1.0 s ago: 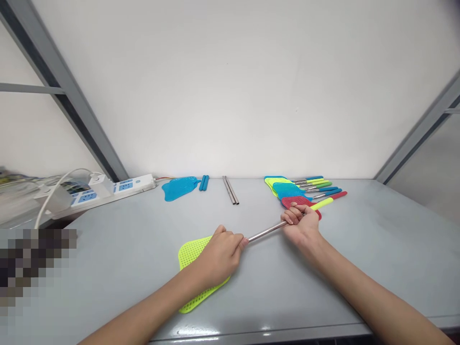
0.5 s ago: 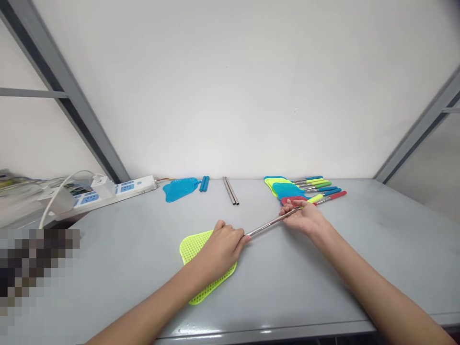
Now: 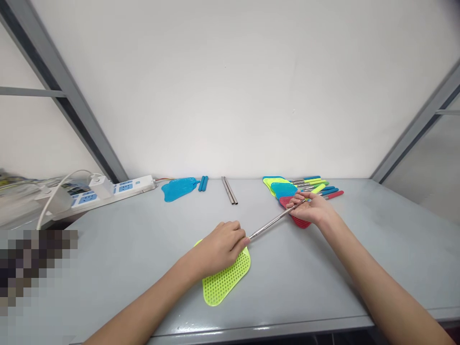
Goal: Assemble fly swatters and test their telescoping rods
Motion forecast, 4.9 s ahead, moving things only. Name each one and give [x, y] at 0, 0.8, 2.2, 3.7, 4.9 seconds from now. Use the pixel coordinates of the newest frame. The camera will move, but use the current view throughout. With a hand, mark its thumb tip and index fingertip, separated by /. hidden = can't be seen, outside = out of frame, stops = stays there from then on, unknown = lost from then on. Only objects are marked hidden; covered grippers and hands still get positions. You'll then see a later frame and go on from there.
lime green fly swatter: [252, 238] [250, 243] [242, 222] [232, 223] [232, 230]
left hand: [249, 240]/[240, 253] [246, 243]/[239, 258] [229, 230]/[242, 229] [238, 223]/[234, 234] [238, 228]/[233, 240]
right hand: [298, 196]/[304, 196] [297, 204]/[302, 204] [318, 191]/[323, 191] [290, 203]/[296, 205] [291, 207]/[299, 219]

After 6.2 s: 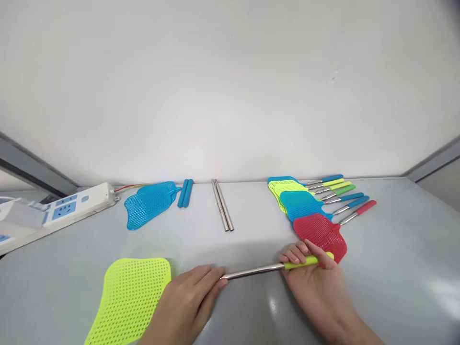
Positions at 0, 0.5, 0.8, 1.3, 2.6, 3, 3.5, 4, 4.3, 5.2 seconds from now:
lime green fly swatter: [216, 279] [215, 274] [215, 272] [218, 277] [208, 290] [211, 294] [215, 297] [214, 287] [219, 288] [212, 283]
left hand: [220, 283]/[225, 276] [220, 278]/[226, 276] [222, 278]/[228, 275] [226, 278]/[229, 282] [226, 290]/[221, 296] [232, 294]/[226, 304] [237, 296]/[232, 302] [229, 290]/[225, 297] [229, 288]/[224, 298] [221, 284]/[215, 298]
right hand: [305, 241]/[311, 253] [299, 239]/[305, 247] [298, 231]/[302, 238] [296, 236]/[301, 242] [273, 292]/[261, 284] [270, 298]/[258, 285] [283, 316]/[277, 314] [295, 304]/[291, 304] [294, 305]/[295, 305] [304, 271]/[324, 293]

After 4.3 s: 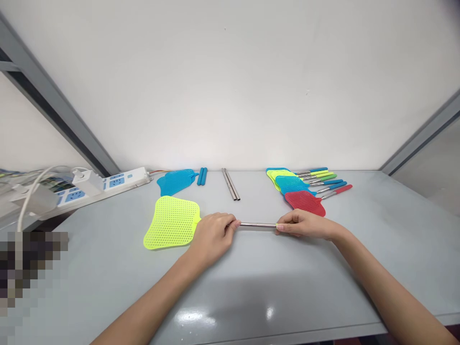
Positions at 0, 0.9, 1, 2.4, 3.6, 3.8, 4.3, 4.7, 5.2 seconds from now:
lime green fly swatter: [230, 223] [226, 220] [229, 225] [228, 229] [228, 218] [230, 211] [221, 200] [217, 210] [212, 219]
left hand: [237, 221]/[234, 232] [232, 219]/[227, 231] [234, 222]/[228, 234] [243, 225]/[237, 239] [238, 218]/[239, 221] [245, 223]/[250, 218] [207, 194]/[217, 190] [186, 197]/[207, 199] [186, 208]/[201, 212]
right hand: [279, 228]/[282, 238] [287, 213]/[301, 228] [287, 216]/[301, 229] [280, 225]/[286, 239] [281, 214]/[292, 228] [280, 213]/[292, 224] [286, 203]/[292, 222] [277, 218]/[286, 231] [271, 227]/[266, 237]

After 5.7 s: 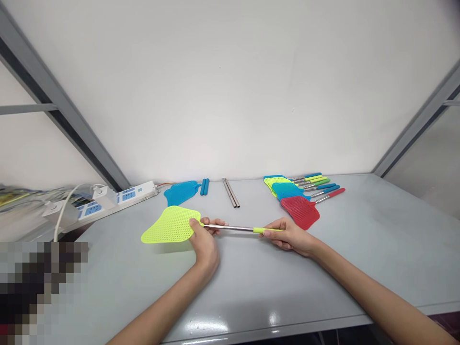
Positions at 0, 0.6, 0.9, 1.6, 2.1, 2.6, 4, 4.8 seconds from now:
left hand: [194, 218]/[208, 224] [201, 221]/[217, 229] [203, 215]/[219, 223] [193, 206]/[204, 200] [194, 212]/[191, 200] [201, 217]/[196, 205] [209, 210]/[210, 197] [219, 220]/[230, 212]
right hand: [265, 234]/[260, 239] [270, 231]/[265, 238] [271, 222]/[268, 237] [264, 241]/[256, 251] [260, 242]/[254, 252] [261, 245]/[254, 252] [263, 243]/[259, 260] [263, 247]/[257, 257]

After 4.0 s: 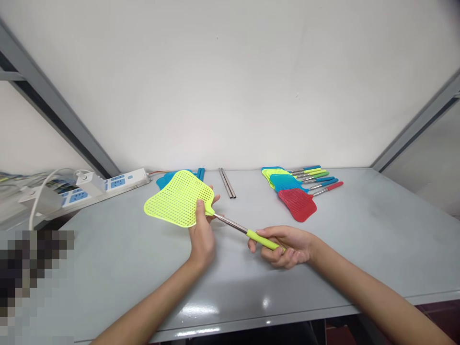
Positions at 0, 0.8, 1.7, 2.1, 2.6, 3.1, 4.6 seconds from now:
lime green fly swatter: [213, 214] [217, 220] [220, 219] [220, 217] [222, 217] [219, 214] [245, 200]
left hand: [202, 200]/[203, 186] [212, 211]/[225, 202] [217, 211]/[231, 206] [228, 211]/[238, 216] [234, 212]/[241, 222] [225, 208]/[233, 220] [240, 217]/[238, 234]
right hand: [258, 235]/[254, 253] [259, 240]/[251, 249] [258, 240]/[249, 247] [258, 237]/[247, 243] [258, 233]/[250, 240] [268, 214]/[253, 217] [285, 188]/[283, 195]

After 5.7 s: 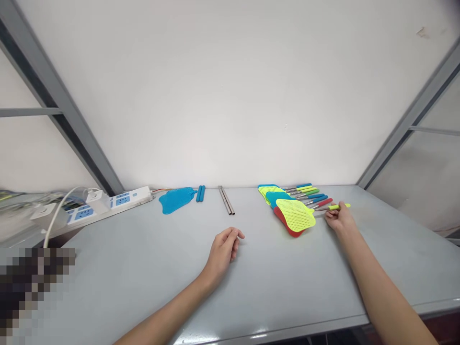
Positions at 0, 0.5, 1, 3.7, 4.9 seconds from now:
lime green fly swatter: [313, 211] [313, 212] [309, 211] [301, 209] [301, 209]
telescoping metal rod: [228, 199] [228, 199] [228, 199] [228, 199] [239, 189]
blue swatter head: [177, 198] [177, 198] [177, 198] [177, 198] [169, 191]
left hand: [238, 230]/[243, 240] [242, 231]/[246, 243] [240, 231]/[246, 245] [231, 215]/[249, 211] [174, 191]/[173, 190]

